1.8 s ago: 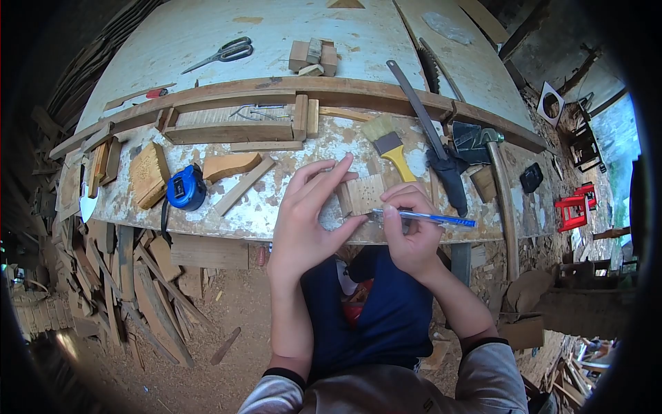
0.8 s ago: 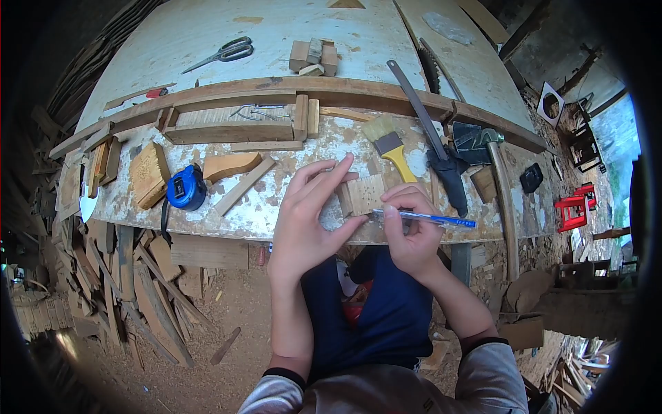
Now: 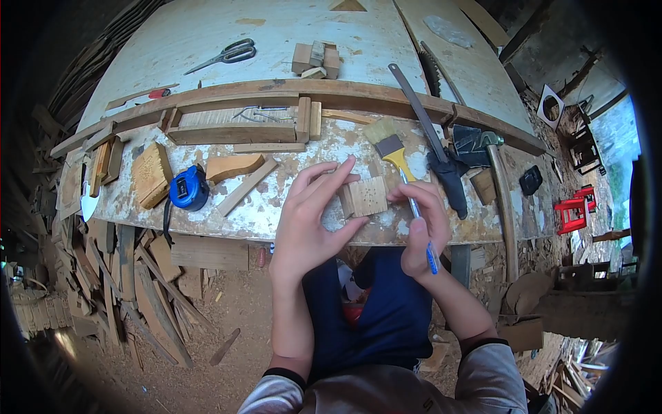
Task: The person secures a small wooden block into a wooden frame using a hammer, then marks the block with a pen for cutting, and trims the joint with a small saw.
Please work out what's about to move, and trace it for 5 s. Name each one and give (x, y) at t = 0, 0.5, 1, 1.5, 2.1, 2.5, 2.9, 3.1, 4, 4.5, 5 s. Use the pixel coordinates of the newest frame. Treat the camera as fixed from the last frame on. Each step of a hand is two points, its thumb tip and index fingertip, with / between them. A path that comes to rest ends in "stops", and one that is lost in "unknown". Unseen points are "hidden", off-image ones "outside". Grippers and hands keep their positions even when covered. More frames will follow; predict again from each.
blue ballpoint pen: (418, 218) (435, 202) (461, 207) stops
small saw with dark cloth-wrapped handle: (434, 141) (434, 141) (434, 141) (448, 157) (456, 169) (406, 213) (395, 254) (400, 253) (461, 206) (443, 229) (435, 245)
left hand: (361, 222)/(354, 156) (359, 223)/(353, 157) (359, 225)/(350, 158) (360, 225)/(352, 158) (360, 223)/(354, 166) (357, 223)/(352, 185) (360, 234)/(358, 197) (361, 232)/(357, 194) (439, 254)/(428, 245) (414, 254)/(416, 255) (416, 269)/(415, 261)
right hand: (411, 217)/(404, 184) (437, 194)/(432, 173) (487, 184)/(490, 175) (451, 202)/(450, 193) (457, 216)/(444, 228) (405, 263)/(391, 264) (390, 294)/(387, 279) (392, 294)/(391, 278) (414, 284)/(442, 245) (439, 267)/(445, 245) (443, 260)/(439, 253)

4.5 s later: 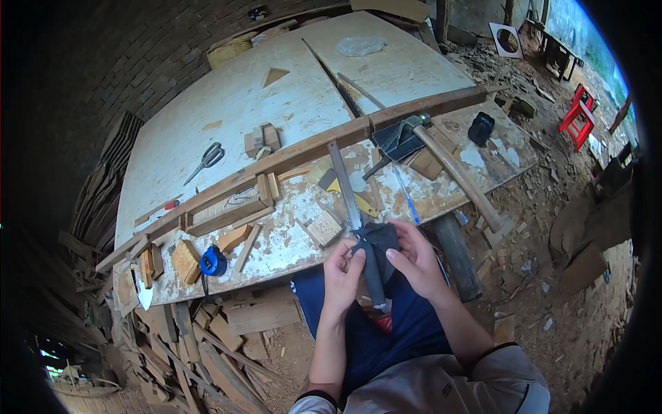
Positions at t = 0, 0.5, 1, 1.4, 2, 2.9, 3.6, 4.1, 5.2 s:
small saw with dark cloth-wrapped handle: (357, 223) (371, 236) (366, 237) (370, 239) (382, 245) (375, 268) (364, 277) (376, 288) (362, 251)
small wooden block in wooden frame: (322, 229) (322, 229) (322, 229) (322, 229) (322, 229) (322, 229) (322, 229) (322, 229) (335, 239)
left hand: (361, 248)/(363, 249) (384, 260)/(382, 254) (381, 254)/(377, 252) (381, 258)/(378, 251) (395, 260)/(399, 254) (400, 279)/(401, 264) (386, 292)/(390, 280) (389, 290)/(386, 276) (335, 257)/(317, 233)
right hand: (388, 250)/(389, 231) (399, 243)/(394, 239) (426, 243)/(422, 243) (399, 285)/(400, 278) (406, 281)/(402, 269) (407, 277)/(411, 268) (401, 289)/(395, 263) (393, 298)/(385, 286) (379, 281)/(380, 285)

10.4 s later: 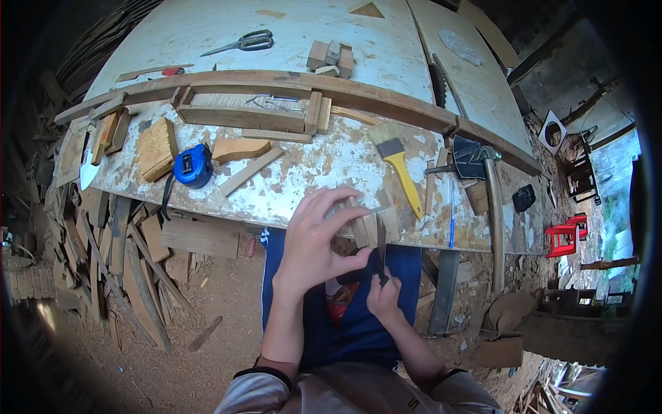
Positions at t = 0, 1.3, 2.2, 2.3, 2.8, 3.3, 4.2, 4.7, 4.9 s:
small saw with dark cloth-wrapped handle: (382, 255) (379, 252) (378, 242) (378, 243) (378, 241) (381, 254) (380, 247) (380, 256) (379, 253)

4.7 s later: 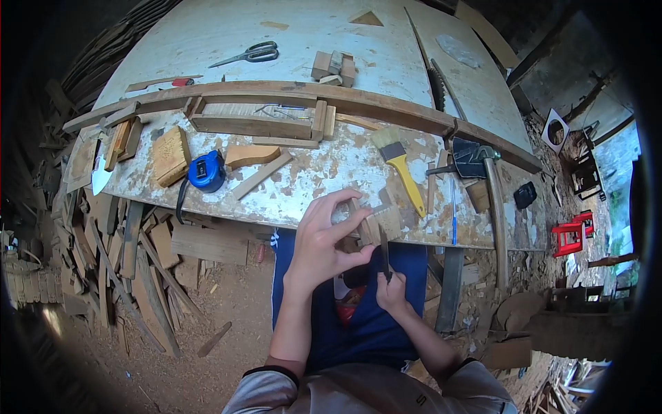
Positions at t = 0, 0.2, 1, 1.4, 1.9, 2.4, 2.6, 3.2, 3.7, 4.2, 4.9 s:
small saw with dark cloth-wrapped handle: (386, 256) (385, 253) (386, 250) (386, 256) (385, 260) (385, 252) (383, 240) (382, 252) (378, 239) (381, 248) (383, 259)

